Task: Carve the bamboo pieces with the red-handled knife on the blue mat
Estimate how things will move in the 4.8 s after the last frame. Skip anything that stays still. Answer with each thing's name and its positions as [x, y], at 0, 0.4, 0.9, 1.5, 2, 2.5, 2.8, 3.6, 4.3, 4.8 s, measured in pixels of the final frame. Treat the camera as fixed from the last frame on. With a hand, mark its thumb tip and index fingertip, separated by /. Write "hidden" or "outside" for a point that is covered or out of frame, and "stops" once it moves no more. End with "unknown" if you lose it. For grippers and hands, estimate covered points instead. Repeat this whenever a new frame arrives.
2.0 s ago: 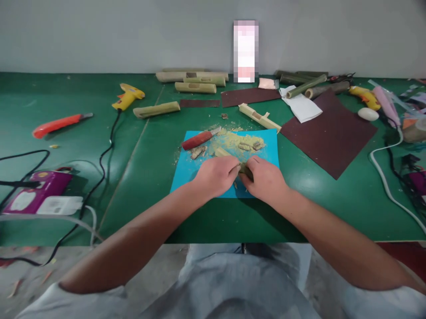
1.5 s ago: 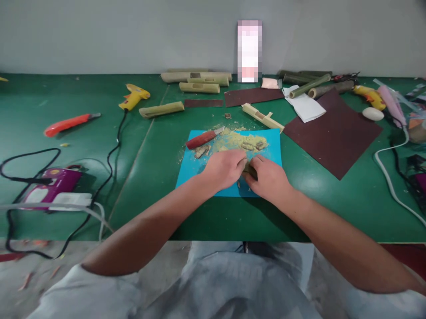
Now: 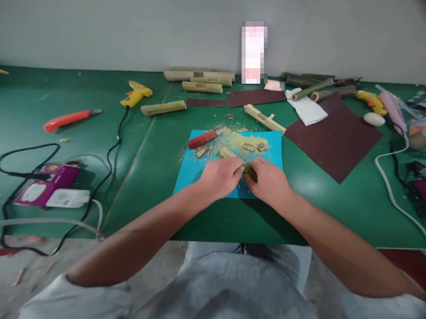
green bamboo tube with a cut slot: [242, 163] [243, 164] [249, 167] [241, 163] [250, 169] [241, 166] [242, 166] [245, 167] [247, 167] [250, 169]

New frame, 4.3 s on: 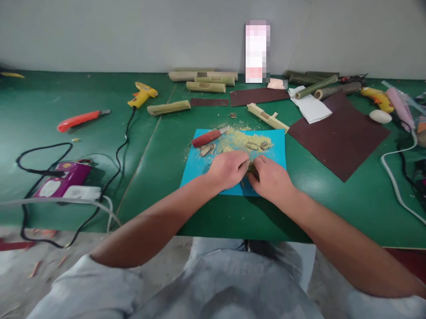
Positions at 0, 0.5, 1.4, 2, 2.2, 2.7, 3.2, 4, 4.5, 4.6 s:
green bamboo tube with a cut slot: [251, 167] [253, 168] [243, 165] [243, 165] [243, 165] [243, 165] [246, 147] [273, 133] [277, 130] [278, 129]
small thin metal blade: hidden hidden [231, 142] [227, 148] [227, 147] [227, 147] [215, 147] [229, 151] stops
left hand: [246, 162]/[243, 169] [246, 162]/[243, 170] [236, 142]/[231, 152] [231, 146]/[232, 152] [231, 145]/[232, 153] [231, 146]/[232, 153] [218, 145]/[222, 151] [228, 152]/[230, 155] stops
right hand: [250, 172]/[252, 173] [250, 171]/[253, 172] [249, 174]/[254, 173] [254, 163]/[259, 161] [255, 163]/[259, 160] [252, 167]/[257, 162] [257, 163]/[257, 158] [264, 155]/[266, 148] [269, 150]/[271, 142] [270, 149]/[271, 140]

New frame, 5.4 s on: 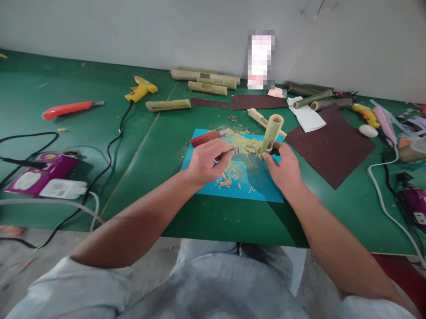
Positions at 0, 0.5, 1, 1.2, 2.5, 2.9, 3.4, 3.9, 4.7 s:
green bamboo tube with a cut slot: [270, 136] [266, 141] [256, 142] [245, 146] [255, 154] [249, 155] [242, 162] [245, 165] [246, 169]
small thin metal blade: [228, 152] [229, 153] [238, 157] [238, 156] [230, 152] [228, 147] [223, 144] hidden hidden
left hand: [231, 153]/[234, 157] [231, 153]/[233, 156] [242, 157]/[242, 161] [243, 157]/[245, 161] [228, 155]/[229, 158] [226, 150]/[229, 154] [223, 144]/[226, 149] [237, 157]/[233, 164] [243, 166]/[237, 169]
right hand: [263, 155]/[265, 147] [262, 156]/[262, 150] [256, 162]/[259, 156] [249, 167]/[255, 164] [271, 151]/[272, 152] [267, 153]/[262, 150] [251, 169]/[254, 163] [249, 172]/[252, 169] [246, 172]/[252, 175]

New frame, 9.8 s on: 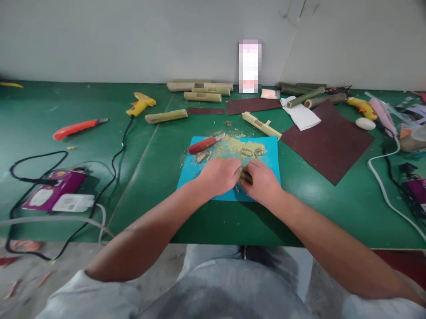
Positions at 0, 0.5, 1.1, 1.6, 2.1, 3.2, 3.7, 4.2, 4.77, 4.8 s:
green bamboo tube with a cut slot: [244, 174] [245, 174] [244, 174] [244, 174] [241, 166] [246, 168] [244, 166] [241, 161] stops
small thin metal blade: hidden hidden hidden hidden [223, 154] [232, 160] [225, 156] [219, 149] stops
left hand: [239, 168]/[234, 174] [238, 168]/[234, 175] [238, 170]/[233, 175] [237, 170]/[233, 177] [227, 154]/[224, 159] [234, 161]/[237, 160] [231, 156]/[231, 151] [223, 152]/[223, 148] [219, 148]/[220, 145] [219, 148]/[220, 145]
right hand: [242, 177]/[246, 180] [242, 177]/[247, 181] [242, 178]/[247, 181] [242, 178]/[246, 181] [248, 172]/[249, 171] [250, 175]/[251, 170] [249, 174]/[251, 161] [251, 170]/[251, 162] [255, 166]/[250, 163] [255, 166]/[250, 163]

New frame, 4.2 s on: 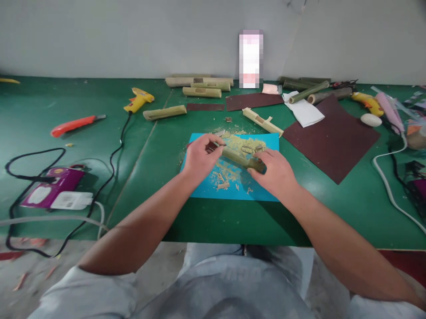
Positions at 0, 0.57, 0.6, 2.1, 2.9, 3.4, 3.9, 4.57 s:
small thin metal blade: [218, 146] [216, 143] [216, 143] [224, 150] [225, 151] [227, 149] [226, 147] [222, 142]
left hand: [223, 148]/[223, 145] [218, 145]/[220, 142] [218, 145]/[219, 142] [230, 150]/[231, 150] [230, 151]/[233, 148] [233, 151]/[234, 149] [230, 149]/[230, 143] [227, 143]/[228, 144]
right hand: [251, 168]/[251, 159] [255, 164]/[251, 160] [255, 163]/[251, 160] [251, 169]/[251, 167] stops

